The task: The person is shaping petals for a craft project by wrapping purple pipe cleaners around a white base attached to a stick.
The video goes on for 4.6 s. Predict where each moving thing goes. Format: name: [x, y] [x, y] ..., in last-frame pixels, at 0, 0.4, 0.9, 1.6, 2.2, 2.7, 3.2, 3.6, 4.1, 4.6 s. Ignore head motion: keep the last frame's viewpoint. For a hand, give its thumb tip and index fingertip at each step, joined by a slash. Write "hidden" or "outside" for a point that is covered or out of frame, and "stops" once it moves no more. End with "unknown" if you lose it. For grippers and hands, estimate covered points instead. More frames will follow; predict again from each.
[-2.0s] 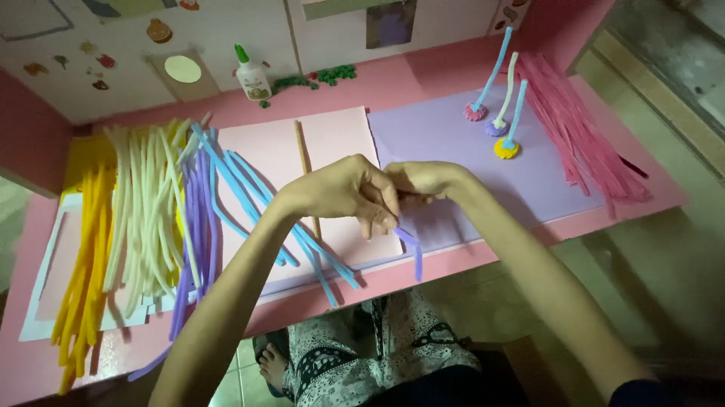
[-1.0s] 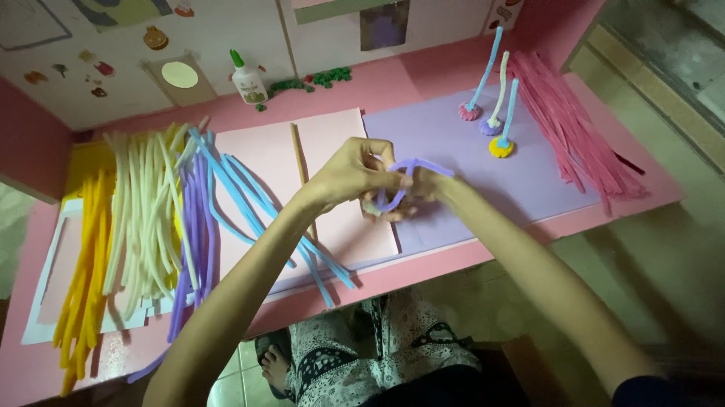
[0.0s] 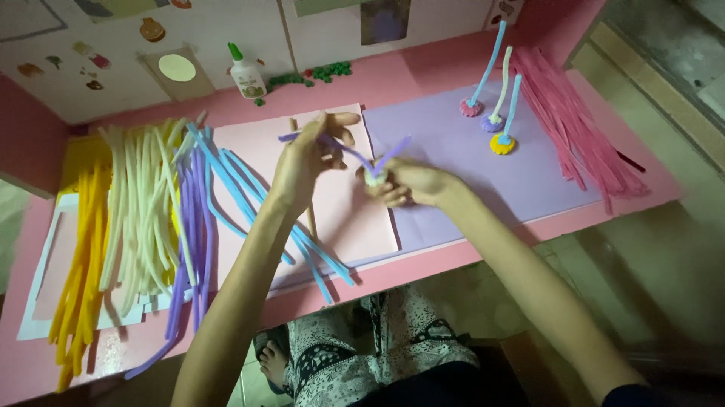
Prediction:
purple pipe cleaner with white coiled flower: [373, 172] [375, 159] [368, 171] [345, 134] [331, 131] [341, 140] [332, 125] [328, 122] [329, 114] [331, 111]
left hand: [323, 112]/[353, 115] [364, 188]/[378, 182] [364, 174]/[370, 161] [347, 133]/[346, 131] [326, 129]/[332, 137] [335, 134]/[341, 125] [326, 135]/[324, 135] [327, 128]/[324, 138] [331, 121]/[323, 115] [334, 123]/[327, 111]
right hand: [373, 172]/[377, 176] [367, 156]/[380, 169] [364, 173]/[377, 186] [352, 114]/[354, 144] [330, 122]/[335, 121] [345, 113]/[339, 136] [333, 132]/[332, 138] [333, 123]/[326, 130] [342, 128]/[328, 113] [336, 119]/[331, 113]

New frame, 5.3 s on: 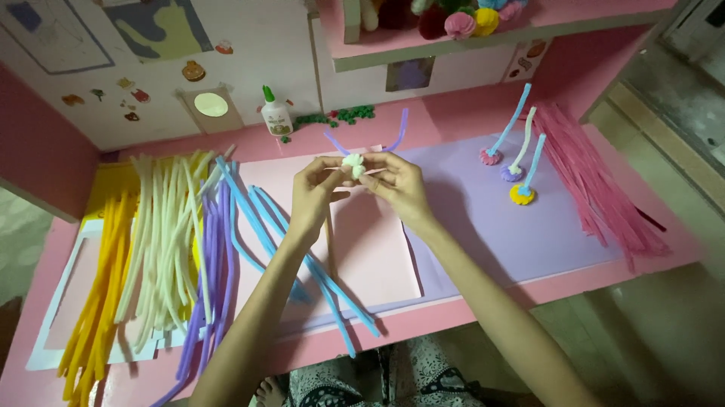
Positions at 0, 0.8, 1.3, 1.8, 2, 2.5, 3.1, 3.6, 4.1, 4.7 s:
purple pipe cleaner with white coiled flower: [355, 162] [360, 168] [360, 161] [360, 166] [366, 163] [363, 166] [367, 167] [369, 165] [366, 165] [363, 168]
left hand: [349, 167]/[350, 163] [368, 176]/[366, 161] [352, 168]/[361, 156] [355, 176]/[358, 174] [352, 172]/[344, 167] [358, 175]/[358, 173] [359, 171]/[352, 165] [363, 176]/[360, 178] [365, 174]/[361, 169] [359, 178]/[354, 165]
right hand: [360, 177]/[362, 157] [365, 170]/[361, 167] [384, 157]/[375, 158] [367, 165]/[370, 158] [371, 165]/[374, 156] [365, 169]/[365, 164] [369, 166]/[366, 163] [369, 168]/[370, 168] stops

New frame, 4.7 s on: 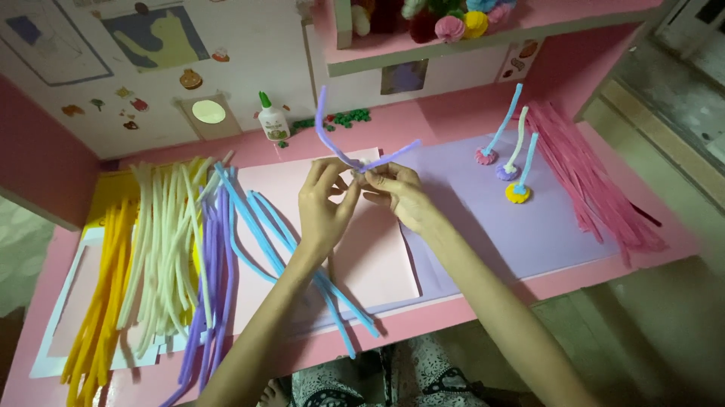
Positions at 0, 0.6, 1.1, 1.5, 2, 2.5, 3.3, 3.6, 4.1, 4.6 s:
purple pipe cleaner with white coiled flower: [361, 170] [359, 170] [366, 176] [366, 174] [363, 180] [361, 179] [347, 177] [364, 171] [367, 169] [359, 178]
left hand: [358, 179]/[352, 167] [354, 176]/[349, 167] [360, 182]/[363, 182] [368, 186]/[362, 178] [367, 182]/[359, 171] [357, 176]/[355, 170] [345, 183]/[345, 192] [341, 169]/[344, 183] [343, 163]/[351, 154] [349, 183]/[347, 171]
right hand: [363, 169]/[366, 171] [367, 170]/[357, 160] [369, 178]/[363, 170] [364, 176]/[360, 171] [368, 172]/[363, 177] [367, 173]/[358, 186] [358, 185]/[351, 170] [371, 175]/[367, 166] [371, 174]/[372, 168] [364, 180]/[363, 171]

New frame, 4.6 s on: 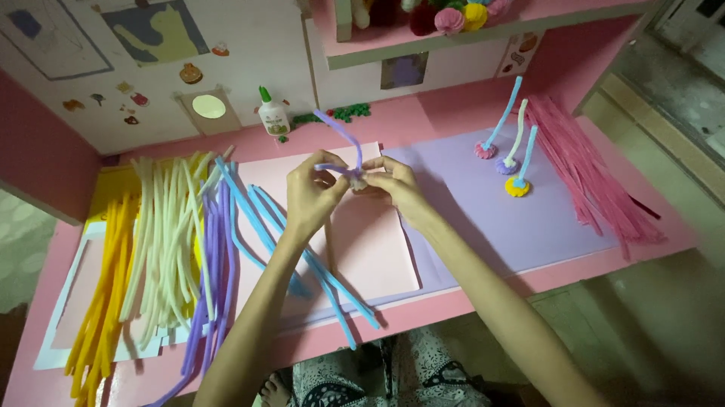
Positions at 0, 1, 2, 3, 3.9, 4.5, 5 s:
purple pipe cleaner with white coiled flower: [357, 173] [357, 172] [350, 174] [358, 175] [374, 178] [363, 178] [366, 184]
left hand: [347, 178]/[345, 165] [346, 171]/[347, 172] [348, 176]/[348, 171] [354, 179]/[351, 173] [359, 178]/[362, 179] [353, 184]/[355, 181] [357, 190]/[352, 187]

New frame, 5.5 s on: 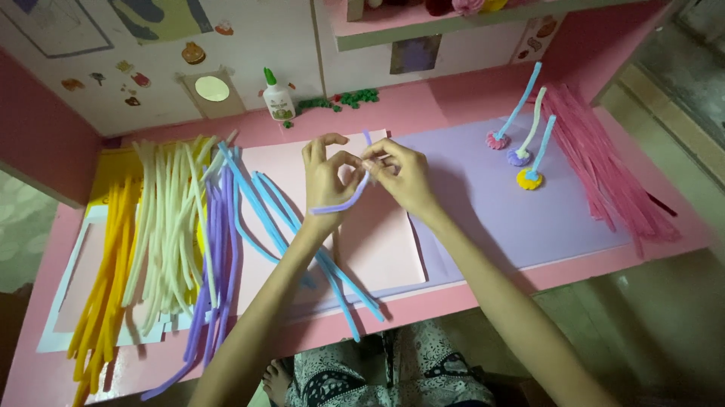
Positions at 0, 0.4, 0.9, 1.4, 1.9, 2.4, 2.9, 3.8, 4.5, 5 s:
purple pipe cleaner with white coiled flower: [367, 172] [370, 166] [369, 165] [368, 160] [366, 159] [369, 157] [372, 162] [379, 166] stops
left hand: [364, 172]/[358, 171] [366, 168]/[362, 166] [355, 160]/[358, 146] [353, 155]/[354, 154] [354, 152]/[351, 152] [358, 152]/[357, 152] [358, 157]/[352, 157] [367, 169]/[368, 163] [366, 167]/[371, 170] [368, 162]/[366, 163]
right hand: [363, 165]/[362, 155] [365, 160]/[368, 157] [367, 157]/[368, 149] [374, 160]/[369, 150] [375, 158]/[374, 143] [375, 158]/[370, 144] [379, 157]/[373, 150] [377, 153]/[378, 152] [383, 167]/[378, 168] [378, 169]/[374, 165]

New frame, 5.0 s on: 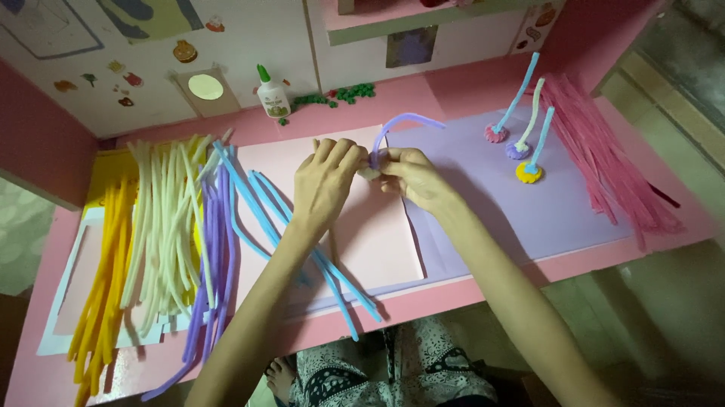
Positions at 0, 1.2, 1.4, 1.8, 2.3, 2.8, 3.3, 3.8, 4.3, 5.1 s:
purple pipe cleaner with white coiled flower: [374, 162] [364, 171] [363, 164] [356, 165] [354, 162] [352, 166] [363, 159] [364, 161] [370, 167] [366, 149]
left hand: [362, 158]/[361, 160] [362, 160]/[364, 164] [356, 161]/[352, 160] [353, 165]/[354, 171] [342, 168]/[349, 167] [347, 169]/[351, 173] [358, 161]/[355, 161] [359, 154]/[363, 137] [360, 160]/[361, 157] [351, 148]/[348, 139]
right hand: [373, 165]/[370, 161] [367, 155]/[367, 156] [367, 153]/[368, 152] [367, 160]/[358, 163] [369, 157]/[357, 161] [365, 165]/[352, 166] [364, 158]/[368, 140] [363, 151]/[362, 137] [370, 159]/[367, 144] [365, 159]/[368, 138]

